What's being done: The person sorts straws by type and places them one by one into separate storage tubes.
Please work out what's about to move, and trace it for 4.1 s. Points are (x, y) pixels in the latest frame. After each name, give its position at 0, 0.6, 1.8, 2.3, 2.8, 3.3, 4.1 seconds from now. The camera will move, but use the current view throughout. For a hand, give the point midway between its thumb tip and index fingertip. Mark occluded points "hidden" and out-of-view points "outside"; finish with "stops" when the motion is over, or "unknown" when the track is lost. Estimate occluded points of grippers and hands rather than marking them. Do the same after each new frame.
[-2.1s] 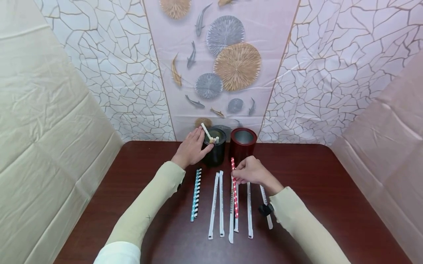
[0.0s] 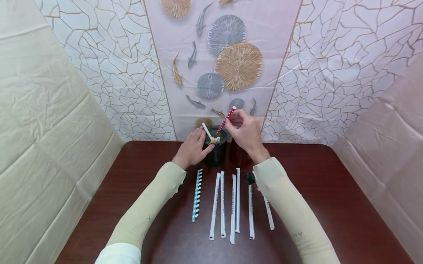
red straw with white dots: (224, 122) (218, 137) stops
right hand: (231, 119) (230, 121) (218, 163) (211, 176) (208, 184) stops

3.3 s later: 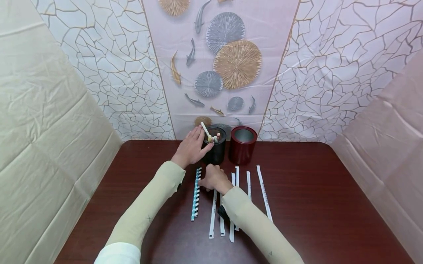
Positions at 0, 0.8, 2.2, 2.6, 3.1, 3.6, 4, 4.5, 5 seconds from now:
black and white striped straw: (199, 192) (202, 193) (228, 183) (235, 163) (242, 133) (243, 113) (236, 108) (223, 117) (208, 128)
right hand: (206, 183) (207, 183) (231, 174) (238, 155) (246, 131) (247, 113) (240, 109) (227, 115) (226, 117)

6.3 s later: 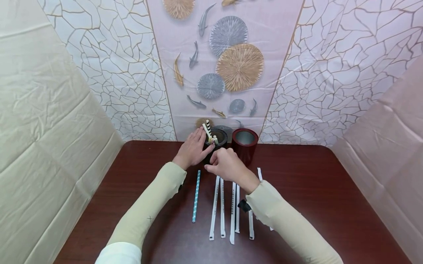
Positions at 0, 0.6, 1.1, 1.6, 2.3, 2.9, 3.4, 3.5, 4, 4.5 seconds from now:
light blue patterned straw: (196, 196) (196, 196) (197, 196) (202, 196) (218, 190) (231, 177) (235, 156) (235, 149) (235, 117) (225, 119)
right hand: (212, 166) (205, 182) (202, 187) (205, 189) (221, 182) (233, 169) (239, 151) (240, 146) (239, 119) (231, 118)

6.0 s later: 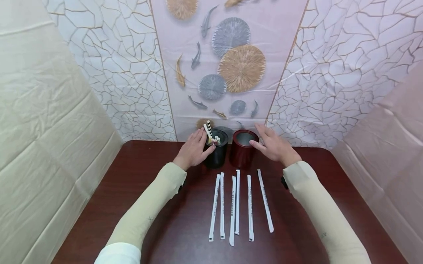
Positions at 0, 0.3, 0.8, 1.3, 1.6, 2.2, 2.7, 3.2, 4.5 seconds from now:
white paper-wrapped straw: (215, 208) (215, 208) (215, 208) (215, 208) (215, 208) (215, 208) (215, 208) (215, 206) (226, 131)

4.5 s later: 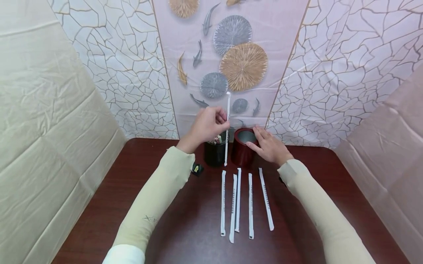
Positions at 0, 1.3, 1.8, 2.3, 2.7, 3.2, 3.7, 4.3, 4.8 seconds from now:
white paper-wrapped straw: (227, 129) (241, 122) (240, 137) stops
left hand: (231, 123) (244, 120) (244, 118) (232, 144) (227, 167) (229, 183) (229, 188) stops

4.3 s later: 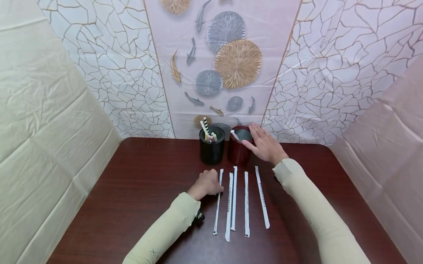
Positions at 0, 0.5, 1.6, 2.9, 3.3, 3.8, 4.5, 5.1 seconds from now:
white paper-wrapped straw: (218, 202) (217, 198) (224, 137) (234, 107) (235, 115) (239, 137) stops
left hand: (224, 188) (223, 185) (227, 128) (237, 105) (239, 113) (233, 114) (233, 157) (233, 185)

